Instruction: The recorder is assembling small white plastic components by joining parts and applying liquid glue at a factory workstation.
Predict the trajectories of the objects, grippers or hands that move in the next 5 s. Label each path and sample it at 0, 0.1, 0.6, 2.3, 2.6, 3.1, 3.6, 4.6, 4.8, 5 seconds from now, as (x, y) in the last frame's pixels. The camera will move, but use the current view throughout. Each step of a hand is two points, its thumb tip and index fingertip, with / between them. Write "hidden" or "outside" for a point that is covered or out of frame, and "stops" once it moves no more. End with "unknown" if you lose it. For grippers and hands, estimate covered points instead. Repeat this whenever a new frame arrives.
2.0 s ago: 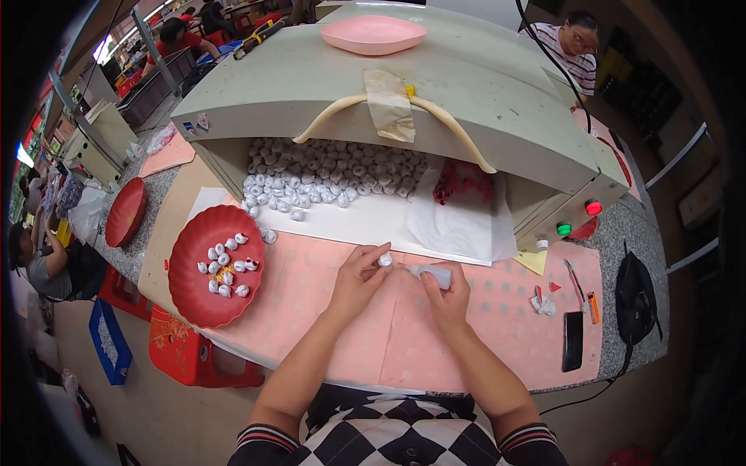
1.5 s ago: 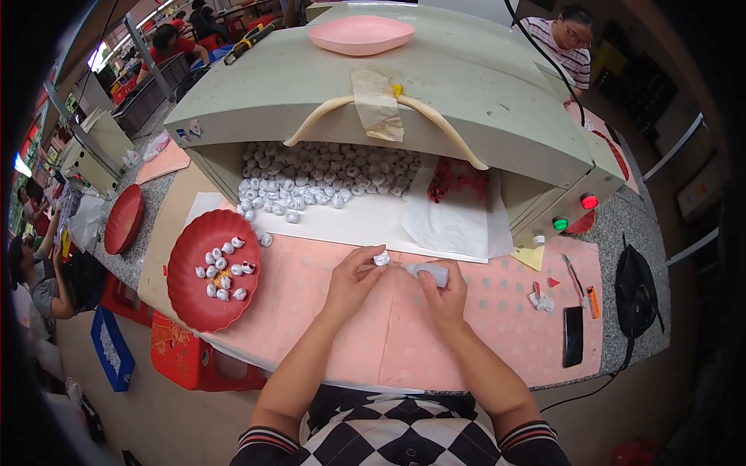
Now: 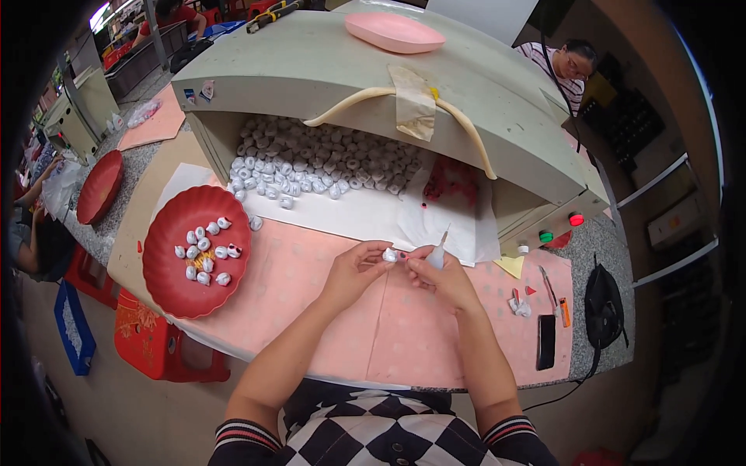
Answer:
small translucent glue bottle: (436, 256) (428, 266) (428, 267) (441, 272) (453, 315) (523, 348) (524, 345) (494, 330) (487, 327) (482, 326)
small white plastic component: (389, 255) (392, 260) (394, 269) (408, 269) hidden hidden hidden hidden hidden hidden
crumpled white tissue: (520, 306) (520, 306) (520, 306) (520, 306) (520, 306) (520, 306) (520, 308) (481, 308) (475, 305) (469, 305)
tiny red plastic part: (402, 255) (394, 266) (395, 273) hidden hidden hidden hidden hidden hidden hidden
left hand: (387, 265)/(387, 246) (389, 272)/(391, 253) (390, 280)/(396, 261) (401, 272)/(411, 261) (215, 244)/(210, 230) (504, 315)/(509, 308) (521, 297)/(524, 300) (484, 308)/(486, 303) (481, 308)/(482, 303) (475, 303)/(477, 301)
right hand: (412, 260)/(412, 259) (404, 271)/(403, 269) (405, 274)/(404, 272) (413, 270)/(410, 257) (442, 315)/(445, 300) (509, 350)/(512, 340) (514, 348)/(514, 336) (484, 338)/(483, 324) (479, 333)/(485, 319) (475, 334)/(476, 321)

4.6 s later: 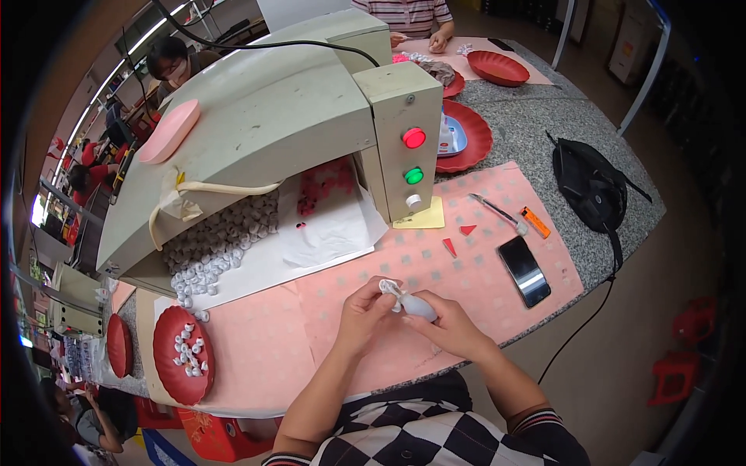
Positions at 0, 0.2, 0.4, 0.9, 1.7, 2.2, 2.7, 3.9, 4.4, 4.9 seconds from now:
small translucent glue bottle: (417, 306) (409, 307) (402, 309) (404, 310) (461, 273) stops
crumpled white tissue: (392, 291) (381, 293) (375, 295) (347, 287) (348, 302) (347, 299) (276, 329) (278, 323) (302, 336) (318, 336)
left hand: (387, 292)/(395, 283) (384, 294)/(388, 286) (375, 292)/(381, 288) (336, 279)/(346, 275) (328, 291)/(338, 285) (321, 299)/(329, 288) (264, 337)/(260, 328) (265, 342)/(264, 336) (283, 342)/(289, 332) (297, 343)/(297, 331)
right hand: (408, 320)/(405, 305) (403, 317)/(405, 298) (398, 320)/(397, 304) (397, 323)/(391, 310) (452, 285)/(456, 262) (359, 316)/(360, 306) (355, 315)/(343, 301) (356, 333)/(343, 323) (295, 342)/(291, 334) (308, 338)/(307, 331)

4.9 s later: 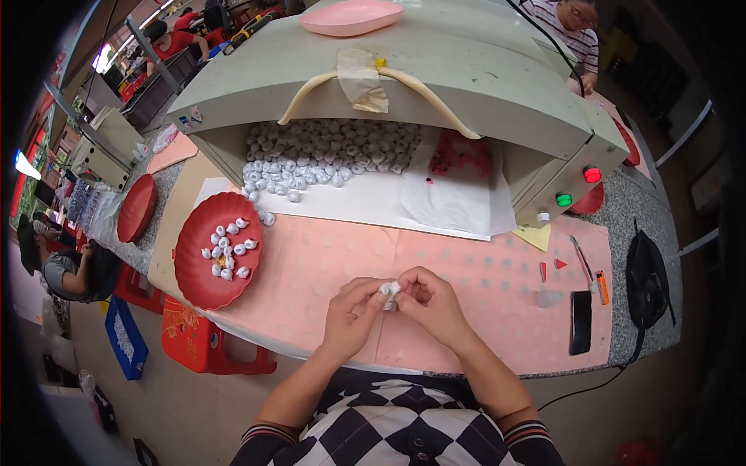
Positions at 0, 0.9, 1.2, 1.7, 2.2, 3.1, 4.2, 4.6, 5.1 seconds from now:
small translucent glue bottle: (547, 298) (550, 298) (550, 301) (549, 301) (547, 299) (397, 281) (459, 284) (460, 283) (463, 279)
crumpled white tissue: (389, 295) (571, 253) stops
left hand: (384, 295)/(389, 283) (545, 311)/(556, 288) (543, 311)/(552, 292) (544, 312)/(553, 293) (543, 309)/(550, 291) (401, 294)/(401, 274) (393, 167)/(387, 150) (388, 170)/(381, 158) (395, 187)/(396, 177)
right hand: (400, 295)/(402, 288) (566, 301)/(570, 297) (565, 303)/(569, 297) (563, 303)/(566, 294) (561, 303)/(565, 290) (549, 284)/(554, 267) (450, 296)/(456, 275) (452, 294)/(457, 274) (454, 291)/(457, 272)

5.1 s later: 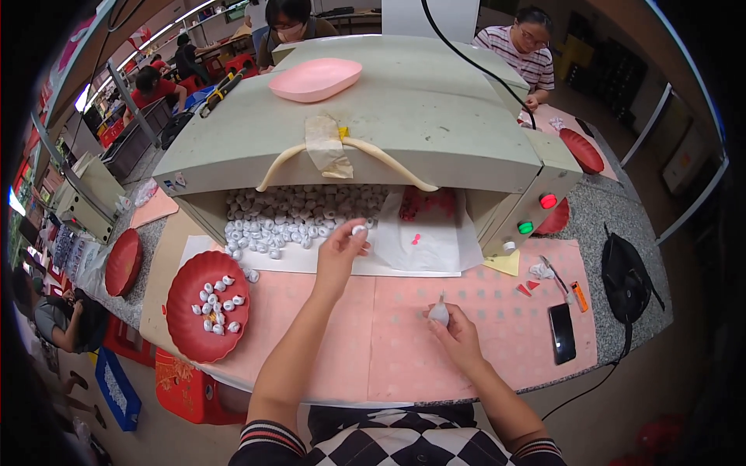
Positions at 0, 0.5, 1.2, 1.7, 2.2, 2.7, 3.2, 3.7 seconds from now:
small translucent glue bottle: (438, 313) (435, 307) (438, 314) (434, 314) (434, 314) (433, 315) (442, 312) (494, 307)
small white plastic component: (359, 232) (379, 294) (387, 302) (388, 302) (388, 302) (388, 303) (390, 301) (380, 299)
left hand: (364, 237)/(364, 226) (374, 297)/(380, 281) (390, 311)/(388, 294) (391, 312)/(389, 295) unknown
right hand: (431, 325)/(432, 308) (435, 310)/(432, 304) (432, 318)/(439, 308) (426, 320)/(434, 310) (427, 319)/(434, 311) (426, 320)/(433, 311) (436, 317)/(443, 308) (489, 321)/(498, 306)

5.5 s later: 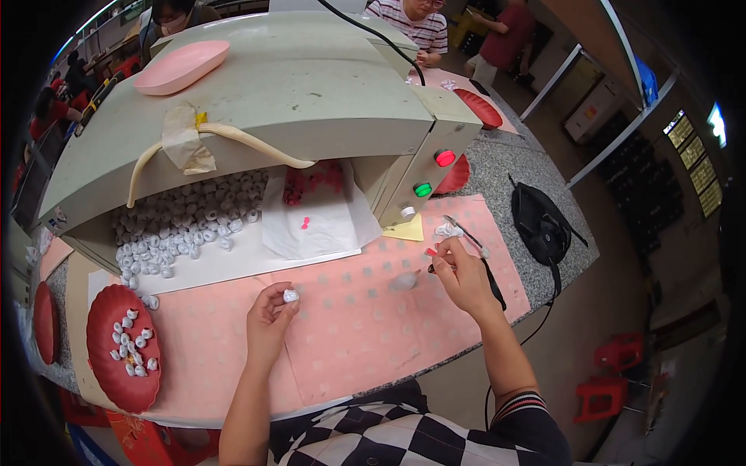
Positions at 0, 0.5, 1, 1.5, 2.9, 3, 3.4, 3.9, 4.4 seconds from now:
small translucent glue bottle: (403, 282) (403, 282) (403, 282) (403, 282) (336, 298) (339, 293) (345, 294) (340, 298) (339, 301)
small white plastic component: (290, 296) (291, 296) (293, 300) (282, 292) (290, 281) (288, 282) (291, 289) stops
left hand: (295, 306)/(289, 286) (295, 306)/(290, 286) (296, 310)/(290, 290) (286, 301)/(278, 280) (301, 289)/(293, 271) (295, 291)/(287, 274) (295, 300)/(287, 283) unknown
right hand: (437, 259)/(443, 256) (437, 259)/(443, 256) (481, 242)/(483, 243) (427, 275)/(430, 256) (346, 293)/(341, 292) (347, 289)/(342, 289) (343, 300)/(346, 289) (336, 307)/(340, 294) (337, 308)/(339, 295)

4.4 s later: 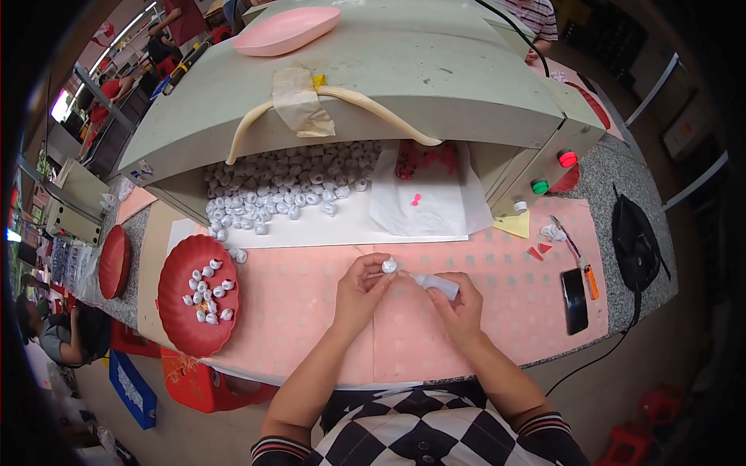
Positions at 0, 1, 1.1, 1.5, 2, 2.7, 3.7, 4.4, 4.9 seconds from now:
small translucent glue bottle: (438, 285) (439, 285) (439, 285) (438, 286) (438, 289) (443, 285) (447, 278) (430, 203) (432, 269)
right hand: (432, 292)/(438, 279) (429, 291)/(438, 278) (429, 291)/(438, 278) (429, 292)/(435, 280) (426, 294)/(435, 283) (433, 290)/(440, 279) (435, 282)/(441, 273) (413, 218)/(419, 215) (416, 275)/(415, 273)

